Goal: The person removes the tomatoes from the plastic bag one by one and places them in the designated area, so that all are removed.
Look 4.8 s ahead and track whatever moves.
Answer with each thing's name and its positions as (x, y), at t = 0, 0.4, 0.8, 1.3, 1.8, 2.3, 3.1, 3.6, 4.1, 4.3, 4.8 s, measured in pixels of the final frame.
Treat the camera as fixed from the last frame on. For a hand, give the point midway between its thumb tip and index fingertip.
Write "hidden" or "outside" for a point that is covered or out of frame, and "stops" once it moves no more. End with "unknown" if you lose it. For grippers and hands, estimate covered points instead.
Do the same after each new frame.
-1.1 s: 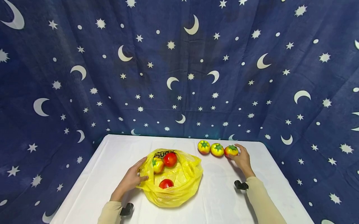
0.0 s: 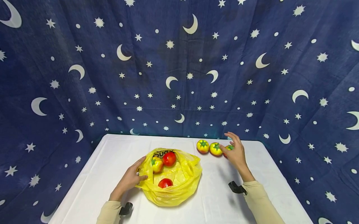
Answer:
right hand: (224, 140) (216, 143) (204, 151) (193, 159) (178, 171) (169, 182) (166, 188) stops

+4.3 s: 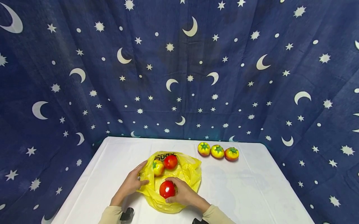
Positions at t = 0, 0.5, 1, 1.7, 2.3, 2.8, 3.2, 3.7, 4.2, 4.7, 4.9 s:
red and yellow tomato: (168, 190) (169, 188) (171, 183) (176, 172) (187, 161) (196, 157) (204, 155) (214, 152) (223, 151) (230, 153) (233, 152)
right hand: (166, 192) (168, 190) (169, 185) (175, 172) (187, 162) (197, 156) (206, 154) (215, 151) (224, 150) (230, 150) (233, 150)

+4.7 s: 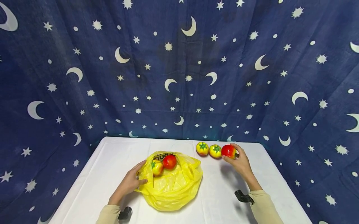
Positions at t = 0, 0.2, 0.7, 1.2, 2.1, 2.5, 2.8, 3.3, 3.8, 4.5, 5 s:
red and yellow tomato: (228, 152) (231, 152) (233, 153) (234, 154) (232, 157) (230, 159) (230, 162) (230, 162) (233, 164) (232, 165) (228, 166)
right hand: (229, 150) (231, 150) (235, 151) (235, 152) (233, 153) (232, 155) (231, 159) (232, 161) (234, 163) stops

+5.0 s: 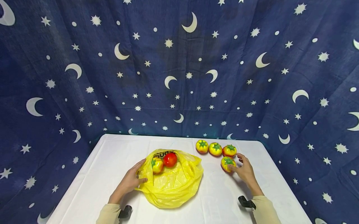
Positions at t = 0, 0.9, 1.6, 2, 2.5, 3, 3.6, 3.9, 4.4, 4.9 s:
right hand: (235, 161) (228, 151) (213, 153) (203, 157) (189, 161) (177, 166) (168, 168) (164, 168) (161, 169) (158, 168)

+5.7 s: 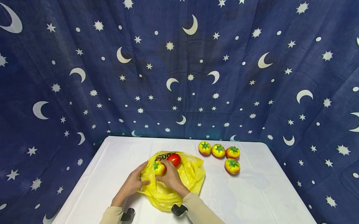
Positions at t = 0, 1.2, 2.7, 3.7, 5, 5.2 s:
red and yellow tomato: (160, 169) (162, 169) (174, 166) (188, 164) (206, 157) (207, 158)
right hand: (158, 171) (161, 169) (175, 165) (188, 164) (208, 157) (209, 157)

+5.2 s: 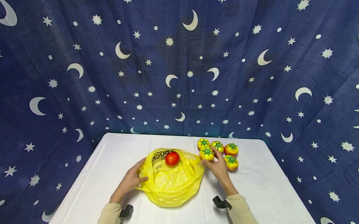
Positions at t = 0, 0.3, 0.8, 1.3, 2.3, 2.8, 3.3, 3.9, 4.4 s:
right hand: (208, 154) (210, 154) (210, 156) (208, 157) (208, 157) (211, 153) (207, 148) (197, 149) (185, 155)

